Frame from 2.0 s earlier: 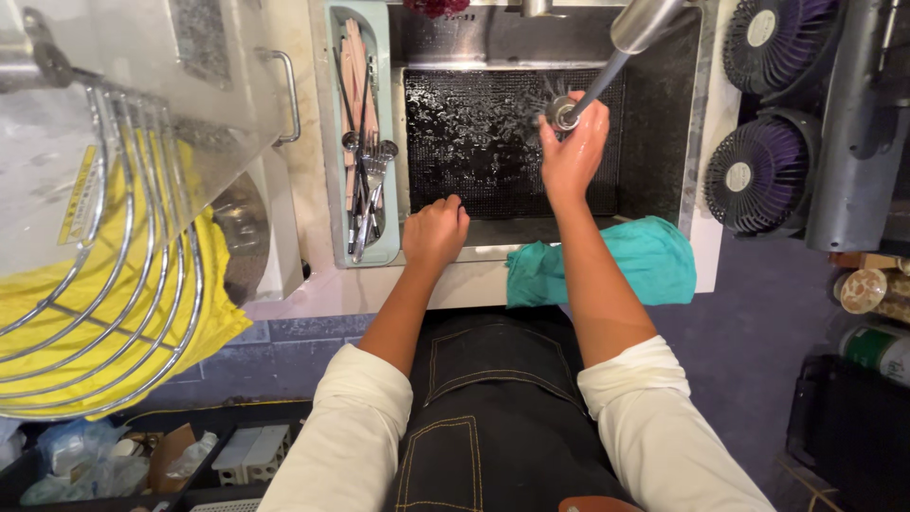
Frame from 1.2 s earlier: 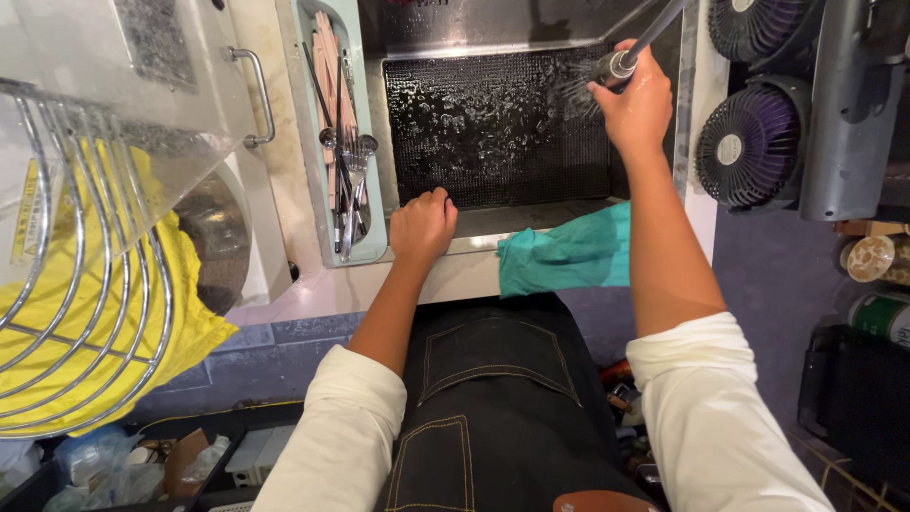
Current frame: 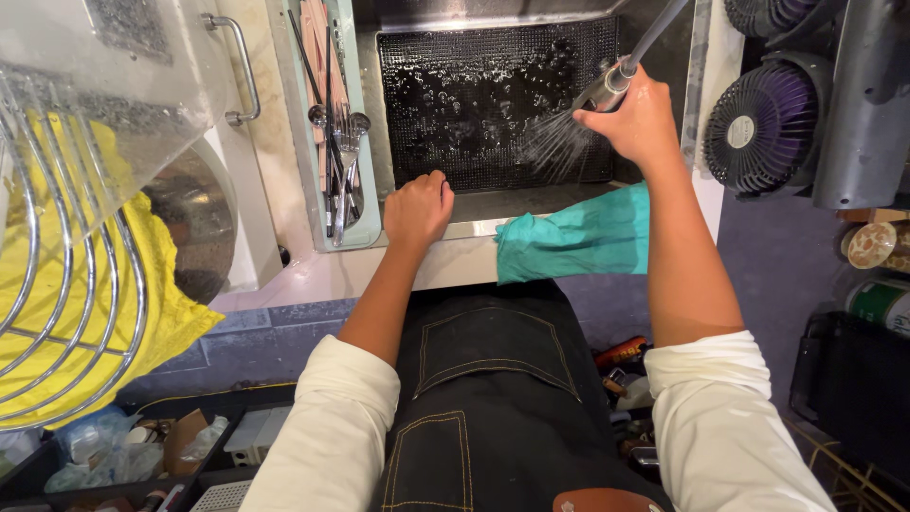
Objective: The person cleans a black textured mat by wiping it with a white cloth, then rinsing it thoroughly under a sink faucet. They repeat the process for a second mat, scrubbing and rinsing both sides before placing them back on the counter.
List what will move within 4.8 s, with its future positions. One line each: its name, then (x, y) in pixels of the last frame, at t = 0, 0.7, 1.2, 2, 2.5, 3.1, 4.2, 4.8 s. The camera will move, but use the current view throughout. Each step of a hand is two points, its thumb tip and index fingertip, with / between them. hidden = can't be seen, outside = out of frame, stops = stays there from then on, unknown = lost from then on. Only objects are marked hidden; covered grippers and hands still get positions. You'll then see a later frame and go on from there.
metal pull-out faucet spray head: (606, 91) (579, 108) (625, 108) (623, 110) (607, 124) (604, 121) (578, 124) (569, 122)
right hand: (577, 116)/(610, 90) (558, 128)/(584, 101) (603, 124)/(633, 92) (602, 126)/(634, 97) (583, 143)/(611, 112) (578, 141)/(605, 109) (554, 142)/(578, 110) (541, 140)/(563, 107)

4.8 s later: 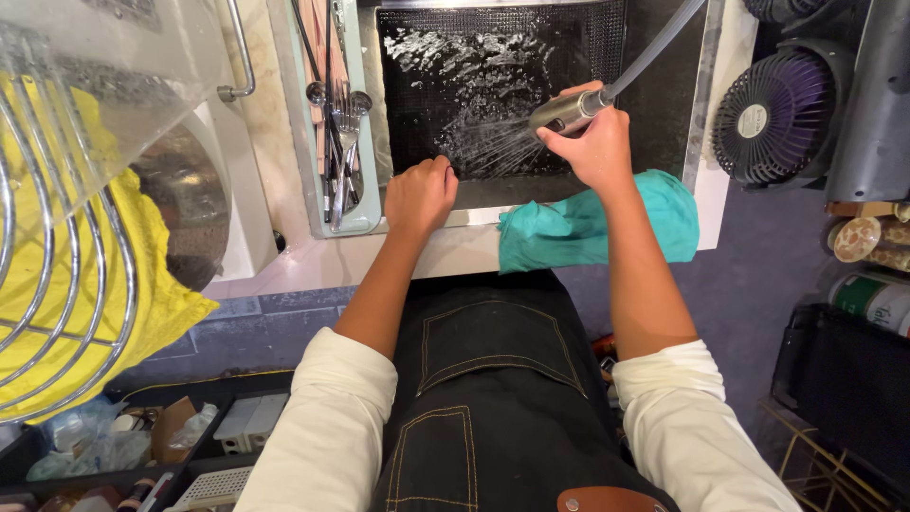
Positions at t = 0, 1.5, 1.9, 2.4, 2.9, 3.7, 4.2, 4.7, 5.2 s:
metal pull-out faucet spray head: (569, 112) (531, 86) (532, 87) (535, 89) (535, 82) (524, 91) (547, 78) (608, 66) (622, 83)
left hand: (449, 171)/(441, 174) (448, 173)/(441, 174) (446, 173)/(438, 176) (445, 175)/(438, 176) (444, 174)/(437, 177) (447, 175)/(438, 176) (445, 175)/(438, 178) (436, 192)/(423, 173) (405, 135)/(363, 127)
right hand: (541, 130)/(563, 96) (502, 102)/(528, 71) (503, 104)/(530, 71) (506, 101)/(537, 70) (506, 94)/(537, 65) (493, 104)/(523, 79) (517, 86)/(554, 63) (583, 78)/(624, 50) (593, 95)/(632, 70)

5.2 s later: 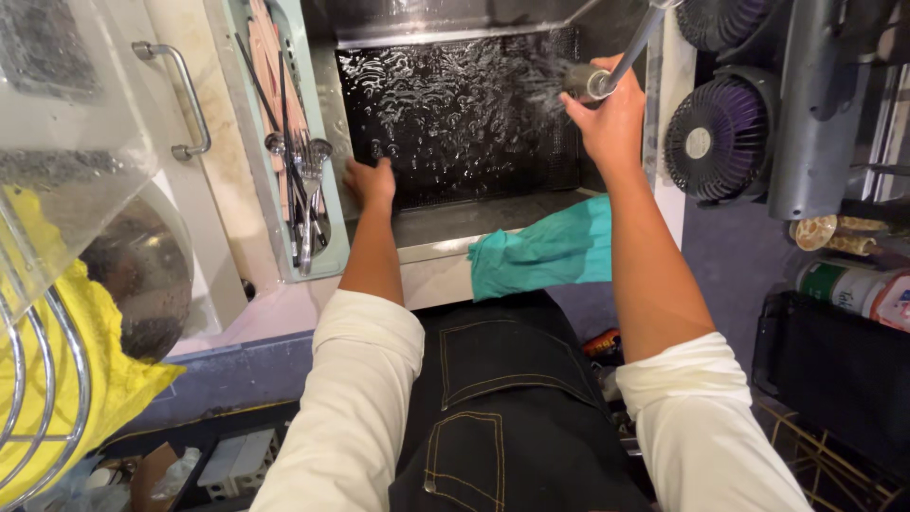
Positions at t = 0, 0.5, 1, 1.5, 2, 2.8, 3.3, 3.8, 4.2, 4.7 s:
black textured rubber mat: (462, 121) (474, 135) (752, 146) (787, 150) (752, 185) outside (611, 166) (600, 175) (594, 171) (596, 168)
metal pull-out faucet spray head: (587, 82) (580, 76) (595, 72) (600, 75) (600, 89) (603, 85) (583, 89) (579, 81) (578, 84) (546, 112)
left hand: (384, 163)/(342, 162) (387, 177)/(376, 178) (500, 122)/(483, 137) (592, 119)/(579, 103) (550, 143)/(524, 147) (565, 173)/(544, 162) (446, 209)/(436, 214) (447, 211)/(437, 220) (456, 205)/(445, 214) (463, 204)/(447, 212)
right hand: (561, 98)/(595, 68) (559, 95)/(588, 63) (574, 91)/(608, 58) (579, 93)/(610, 57) (582, 111)/(602, 66) (582, 105)/(605, 79) (565, 111)/(589, 82) (555, 97)/(583, 71) (553, 101)/(583, 82) (527, 137)/(551, 112)

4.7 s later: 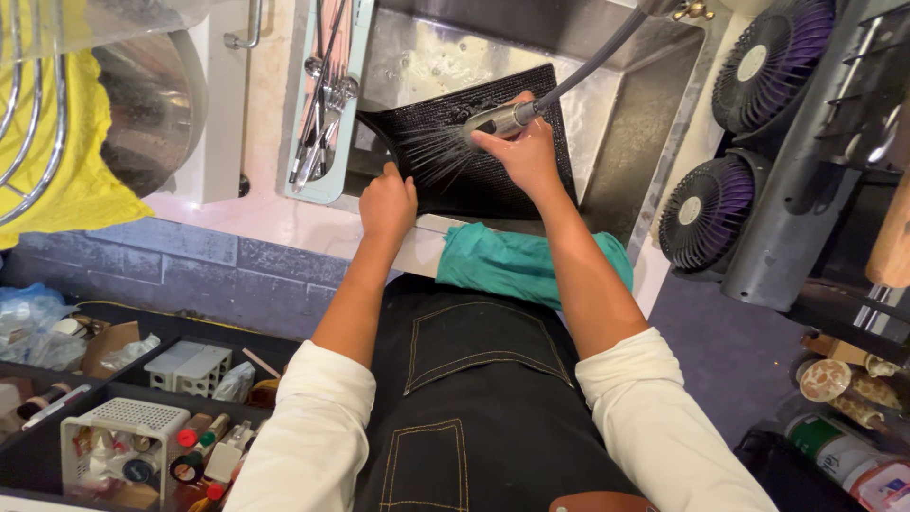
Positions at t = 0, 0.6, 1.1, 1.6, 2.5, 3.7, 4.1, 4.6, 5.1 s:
black textured rubber mat: (472, 154) (465, 147) (474, 141) (473, 144) (479, 137) (486, 141) (484, 150) (485, 142) (490, 143)
metal pull-out faucet spray head: (499, 122) (492, 121) (564, 122) (499, 117) (477, 136) (565, 85) (489, 98) (464, 97) (468, 103)
left hand: (410, 180)/(393, 179) (413, 177)/(396, 177) (414, 178)/(398, 170) (417, 178)/(403, 176) (419, 178)/(406, 175) (423, 177)/(413, 175) (425, 174)/(416, 172) (463, 194)/(462, 194) (457, 195)/(458, 193)
right hand: (474, 136)/(504, 125) (474, 139)/(506, 127) (541, 135)/(588, 110) (479, 131)/(515, 130) (455, 152)/(490, 150) (546, 102)/(578, 84) (473, 125)/(499, 101) (457, 130)/(476, 102) (456, 130)/(475, 103)

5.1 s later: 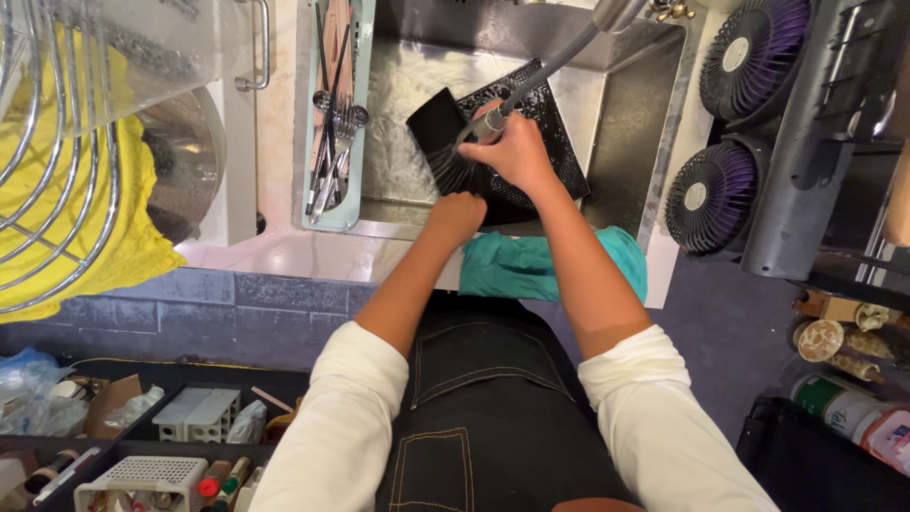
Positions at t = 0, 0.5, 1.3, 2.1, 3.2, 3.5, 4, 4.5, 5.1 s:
black textured rubber mat: (495, 156) (467, 163) (469, 161) (513, 139) (503, 163) (520, 148) (583, 150) (557, 178) (502, 213)
metal pull-out faucet spray head: (486, 128) (518, 110) (533, 90) (499, 114) stops
left hand: (469, 211)/(469, 209) (428, 187)/(416, 181) (412, 187)/(377, 165) (498, 174)/(497, 172) (462, 175)/(500, 189) (463, 176)/(503, 181) (466, 192)/(483, 206) (441, 186)/(429, 187) (450, 173)/(439, 168)
right hand: (465, 150)/(481, 121) (482, 132)/(505, 100) (481, 110)/(507, 80) (503, 146)/(490, 142) (532, 179)/(508, 172) (546, 181)/(517, 166) (633, 195)/(603, 173) (637, 191)/(607, 176) (580, 172)/(598, 156)

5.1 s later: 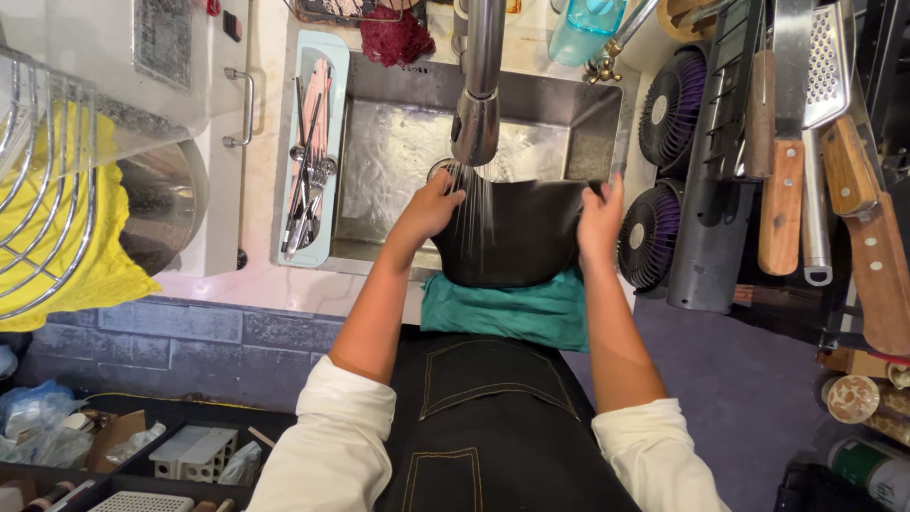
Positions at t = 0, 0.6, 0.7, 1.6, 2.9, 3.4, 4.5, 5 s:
black textured rubber mat: (512, 230) (535, 220) (536, 221) (531, 204) (497, 162) (467, 169) (553, 222) (498, 289)
metal faucet handle: (487, 37) (487, 37) (487, 37) (487, 37) (487, 37) (400, 55) (485, 55) (485, 55)
left hand: (461, 194)/(451, 190) (454, 195)/(451, 196) (462, 199)/(458, 197) (465, 188)/(463, 176) (476, 170)/(481, 154) (434, 107)/(444, 68) (425, 224)/(416, 241) (391, 232)/(372, 231)
right hand: (586, 187)/(603, 172) (460, 196)/(466, 172) (471, 187)/(469, 171) (478, 200)/(468, 195) (494, 192)/(483, 178) (467, 201)/(453, 192) (611, 231)/(591, 207) (633, 293)/(621, 295)

